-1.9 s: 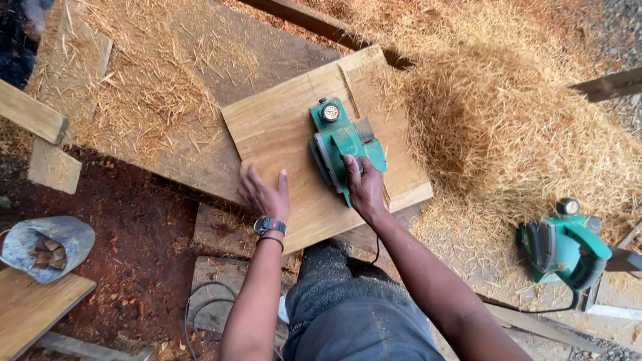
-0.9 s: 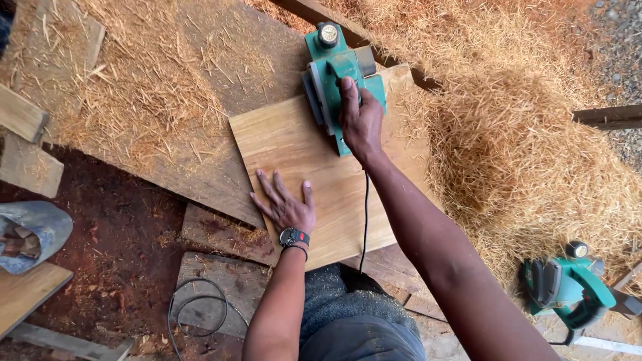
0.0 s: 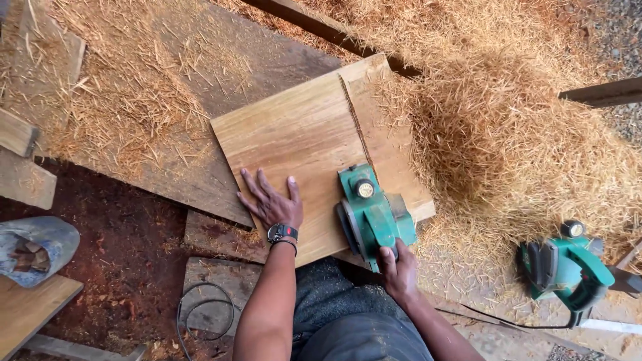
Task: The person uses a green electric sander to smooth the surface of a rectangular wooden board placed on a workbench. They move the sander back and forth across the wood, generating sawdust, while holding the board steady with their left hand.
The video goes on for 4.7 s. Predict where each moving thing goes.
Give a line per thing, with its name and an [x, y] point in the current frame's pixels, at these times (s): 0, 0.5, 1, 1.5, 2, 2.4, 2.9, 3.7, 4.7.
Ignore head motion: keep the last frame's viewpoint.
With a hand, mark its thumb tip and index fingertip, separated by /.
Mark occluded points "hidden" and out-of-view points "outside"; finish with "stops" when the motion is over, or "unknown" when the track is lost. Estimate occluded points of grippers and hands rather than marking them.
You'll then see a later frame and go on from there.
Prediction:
green electric planer: [374, 216] [350, 158] [334, 113] [325, 93] [318, 70] [366, 208] [349, 158] [325, 88] [420, 268]
right hand: [384, 246]/[383, 251] [355, 172]/[360, 189] [337, 119]/[342, 142] [328, 92]/[333, 119] [322, 65]/[319, 92] [377, 238]/[376, 247] [353, 178]/[356, 196] [326, 91]/[328, 119] [418, 300]/[424, 301]

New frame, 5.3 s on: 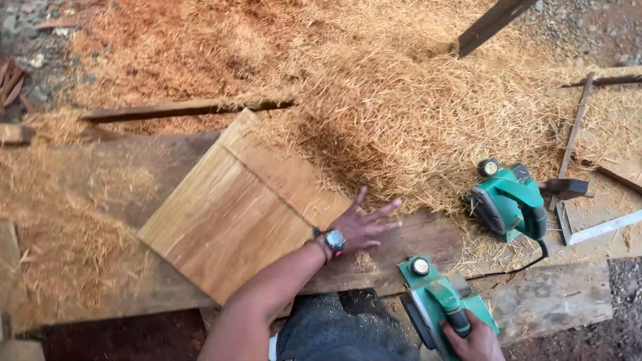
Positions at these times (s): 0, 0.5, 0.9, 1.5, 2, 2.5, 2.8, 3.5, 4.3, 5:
green electric planer: [443, 306] [438, 310] [437, 308] [441, 307] [431, 286] [358, 252] [336, 240] [276, 200] [215, 165] [298, 220]
rectangular wooden board: [244, 213] [244, 213] [244, 213] [244, 213] [246, 226] [244, 224] [240, 225] [240, 228] [248, 233] [234, 224]
heap of wood shavings: [379, 125] [324, 35] [307, 46] [307, 46] hidden hidden hidden hidden hidden hidden
left hand: [379, 250]/[405, 222] [432, 152]/[446, 118] [341, 105]/[330, 88] [292, 187]/[280, 166] [175, 180]/[134, 182] [277, 320]/[221, 311] [279, 306]/[222, 316] [278, 310]/[220, 320] [275, 308]/[221, 319] [271, 293]/[221, 277]
right hand: [443, 323]/[453, 325] [435, 327]/[443, 326] [434, 325]/[439, 325] [439, 314]/[450, 326] [429, 308]/[442, 309] [361, 278]/[368, 267] [341, 262]/[347, 254] [281, 218]/[289, 210] [219, 186]/[224, 179] [298, 243]/[309, 236]

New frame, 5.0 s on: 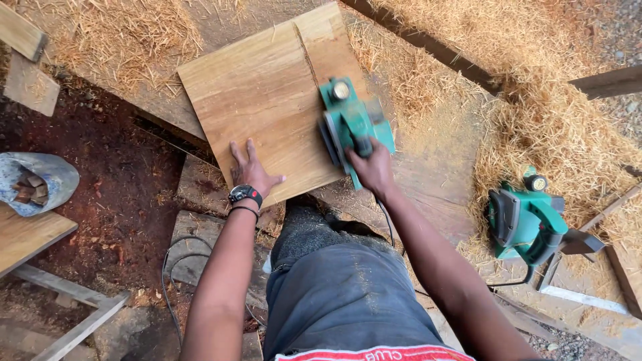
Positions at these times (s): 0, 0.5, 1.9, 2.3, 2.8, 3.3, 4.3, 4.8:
green electric planer: [353, 128] [362, 171] [314, 22] [341, 89] [370, 189] [355, 145] [320, 36] [330, 45]
rectangular wooden board: [281, 106] [280, 113] [280, 120] [280, 108] [283, 106] [279, 112] [281, 124] [281, 121]
right hand: [342, 147]/[351, 149] [354, 193]/[365, 191] [300, 22]/[318, 45] [345, 86]/[347, 112] [378, 208]/[377, 220] [360, 155]/[360, 171] [316, 26]/[321, 58] [328, 35]/[332, 67]

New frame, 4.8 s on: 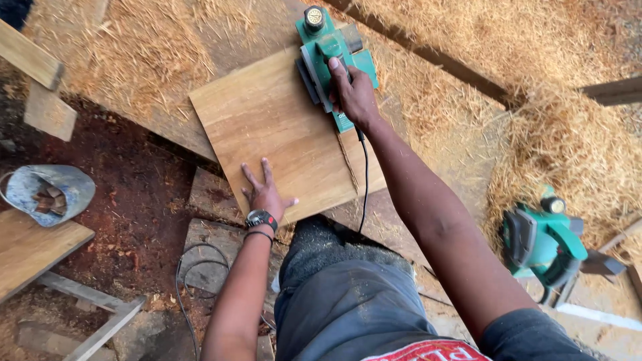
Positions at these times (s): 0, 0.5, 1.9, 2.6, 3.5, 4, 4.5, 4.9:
green electric planer: [334, 66] [371, 179] [336, 83] [330, 44] [375, 201] [366, 166] [351, 114] [336, 73]
right hand: [331, 57]/[337, 87] [374, 192]/[374, 204] [332, 81]/[336, 102] [328, 36]/[332, 66] [380, 219]/[379, 226] [369, 182]/[368, 189] [351, 118]/[354, 139] [335, 67]/[340, 94]

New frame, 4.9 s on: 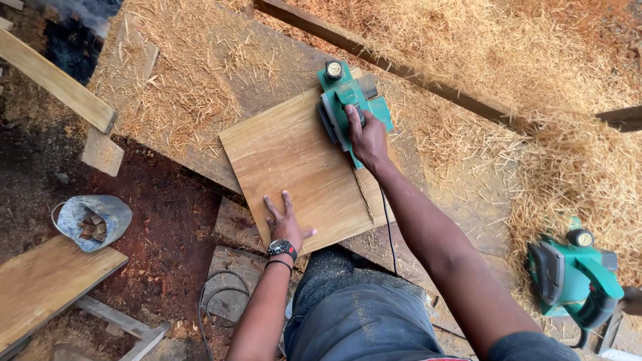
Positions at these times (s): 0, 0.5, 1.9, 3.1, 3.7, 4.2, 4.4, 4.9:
green electric planer: [350, 110] [343, 78] [384, 201] [349, 104] [355, 107] [386, 213] [395, 236] [383, 201]
left hand: [312, 232]/[284, 190] [317, 228]/[287, 187] [314, 231]/[283, 190] [317, 231]/[286, 191] [318, 233]/[288, 191] [320, 237]/[283, 198] stops
right hand: [348, 105]/[354, 128] [340, 70]/[349, 95] [388, 215]/[389, 225] [347, 100]/[354, 121] [342, 117]/[359, 123] [378, 233]/[390, 232] [390, 264]/[399, 260] [377, 228]/[385, 220]

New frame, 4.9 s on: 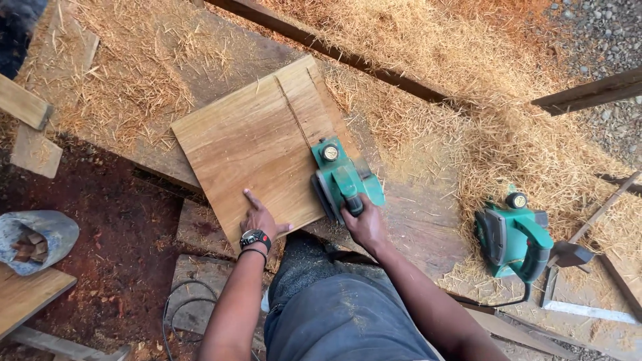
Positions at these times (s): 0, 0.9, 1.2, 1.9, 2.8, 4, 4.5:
green electric planer: [344, 183] [313, 110] [303, 82] [303, 81] [358, 210] [308, 99] [295, 63]
left hand: [289, 227]/[245, 189] [292, 228]/[247, 191] [294, 227]/[248, 190] [286, 202]/[245, 169] [289, 202]/[243, 159] [290, 206]/[246, 166] [293, 205]/[250, 165]
right hand: [340, 208]/[347, 201] [310, 125]/[320, 127] [299, 96]/[309, 97] [294, 96]/[310, 100] [352, 236]/[362, 233] [304, 113]/[313, 116] [292, 74]/[300, 75]

